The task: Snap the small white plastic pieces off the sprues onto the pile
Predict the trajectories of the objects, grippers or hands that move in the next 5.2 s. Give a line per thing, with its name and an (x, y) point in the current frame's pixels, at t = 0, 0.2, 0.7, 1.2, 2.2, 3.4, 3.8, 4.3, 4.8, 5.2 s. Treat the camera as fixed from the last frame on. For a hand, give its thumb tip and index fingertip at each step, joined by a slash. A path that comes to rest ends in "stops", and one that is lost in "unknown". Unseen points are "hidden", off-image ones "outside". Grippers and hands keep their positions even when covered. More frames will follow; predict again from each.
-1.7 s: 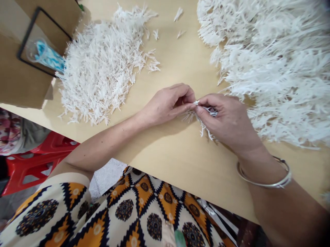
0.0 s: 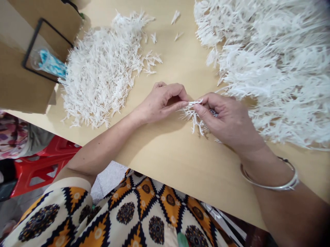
white branching plastic sprue: (195, 111) (194, 111) (185, 122) (198, 108) (199, 111) (201, 103) (200, 103) (211, 98) (206, 101) (218, 96)
left hand: (191, 103)/(185, 104) (188, 98)/(184, 101) (168, 72)/(159, 79) (190, 93)/(193, 86) (166, 67)/(156, 79) (196, 102)/(190, 102) (197, 99)/(188, 104) (171, 78)/(161, 54) (198, 103)/(191, 101) (200, 106)/(192, 109)
right hand: (194, 107)/(200, 114) (193, 108)/(200, 116) (187, 116)/(196, 125) (197, 104)/(200, 109) (200, 108)/(204, 114) (198, 104)/(202, 102) (199, 104)/(199, 104) (210, 95)/(214, 94) (201, 101)/(204, 99) (214, 91)/(218, 92)

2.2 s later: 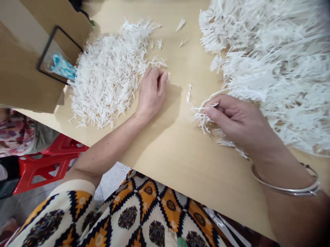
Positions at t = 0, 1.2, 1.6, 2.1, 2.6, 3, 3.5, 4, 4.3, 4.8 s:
white branching plastic sprue: (204, 115) (206, 106) (205, 106) (216, 102) (211, 105) (223, 100) (217, 102) (225, 100) (225, 99) (224, 96)
left hand: (173, 71)/(162, 82) (201, 106)/(195, 105) (202, 102)/(193, 107) (177, 81)/(167, 59) (203, 106)/(196, 105) (206, 109)/(197, 112) (208, 107)/(203, 91) (213, 116)/(202, 116) (181, 73)/(168, 52) (212, 108)/(203, 98)
right hand: (205, 112)/(209, 118) (203, 107)/(207, 106) (204, 107)/(204, 107) (215, 99)/(219, 98) (206, 105)/(209, 103) (220, 95)/(224, 96) (210, 102)/(217, 97) (217, 96)/(225, 94) (221, 93)/(230, 93) (222, 95)/(231, 92)

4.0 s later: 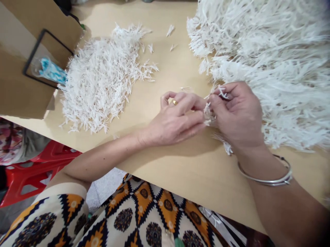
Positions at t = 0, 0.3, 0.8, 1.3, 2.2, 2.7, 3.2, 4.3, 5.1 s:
white branching plastic sprue: (212, 103) (213, 102) (211, 99) (222, 101) (216, 102) (211, 98) (205, 106) (205, 107) (215, 99)
left hand: (202, 118)/(193, 118) (170, 78)/(158, 58) (201, 111)/(193, 101) (209, 128)/(199, 129) (209, 129)/(206, 101) (197, 102)/(189, 104) (185, 93)/(180, 98) (194, 109)/(185, 112) (163, 79)/(151, 57)
right hand: (206, 99)/(213, 97) (209, 96)/(217, 96) (209, 98)/(217, 96) (219, 90)/(235, 90) (216, 93)/(227, 94) (204, 104)/(213, 87) (194, 116)/(196, 121) (198, 107)/(199, 108) (209, 100)/(212, 99)

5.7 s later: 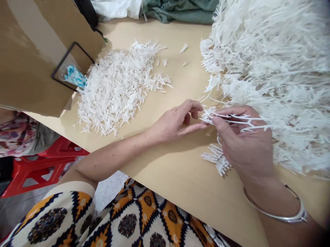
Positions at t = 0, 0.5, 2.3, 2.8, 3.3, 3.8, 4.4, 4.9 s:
white branching plastic sprue: (224, 118) (220, 117) (233, 112) (223, 120) (220, 122) (232, 114) (256, 114) (308, 100)
white plastic sprue with dense comb-like pieces: (218, 159) (215, 157) (225, 150) (209, 156) (211, 154) (225, 145) (219, 152) (213, 136)
left hand: (210, 130)/(202, 112) (209, 123)/(199, 116) (181, 97)/(171, 69) (211, 125)/(200, 111) (208, 125)/(200, 122) (186, 99)/(181, 92) (210, 163)/(227, 135) (207, 136)/(221, 129)
right hand: (210, 118)/(216, 113) (211, 116)/(218, 114) (225, 109)/(236, 109) (213, 115)/(218, 115) (210, 118)/(216, 118) (228, 110)/(236, 108) (242, 106)/(241, 103) (291, 91)/(321, 69)

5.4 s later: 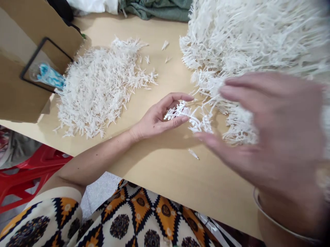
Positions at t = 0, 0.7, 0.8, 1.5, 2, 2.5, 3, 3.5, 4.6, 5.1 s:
white plastic sprue with dense comb-like pieces: (190, 117) (196, 114) (196, 112) (188, 116) (189, 115) (192, 112) (192, 114) (187, 117) stops
left hand: (190, 119)/(193, 102) (187, 110)/(183, 111) (187, 109)/(182, 107) (179, 101)/(169, 113) (186, 107)/(168, 119) (182, 102)/(169, 113) (162, 89)/(153, 74) (180, 104)/(168, 111) (152, 82)/(148, 81) (183, 117)/(181, 111)
right hand: (181, 142)/(197, 94) (190, 114)/(189, 118) (190, 113)/(190, 117) (188, 116)/(190, 121) (192, 111)/(191, 115) (195, 109)/(193, 114) (194, 112)/(193, 117) (188, 116)/(185, 117) (186, 119)/(186, 123) (185, 118)/(184, 119)

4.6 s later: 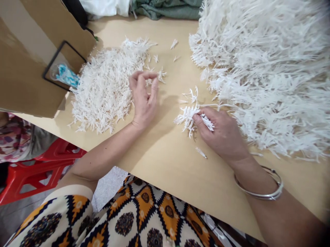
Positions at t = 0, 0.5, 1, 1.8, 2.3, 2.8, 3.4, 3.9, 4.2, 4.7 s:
white plastic sprue with dense comb-like pieces: (193, 117) (195, 117) (195, 116) (190, 118) (200, 112) (197, 115) (191, 116) (197, 113) stops
left hand: (161, 79)/(156, 79) (191, 114)/(189, 109) (185, 106)/(187, 106) (167, 87)/(162, 78) (193, 114)/(187, 111) (184, 107)/(180, 111) (178, 102)/(175, 108) (161, 89)/(157, 93) (161, 88)/(160, 86) (194, 113)/(186, 108)
right hand: (194, 116)/(194, 121) (193, 115)/(192, 117) (195, 114)/(193, 114) (189, 119)/(189, 123) (200, 111)/(198, 114) (196, 113)/(192, 114) (191, 117)/(191, 120) (203, 114)/(204, 118) (202, 113)/(202, 117) (196, 114)/(194, 116)

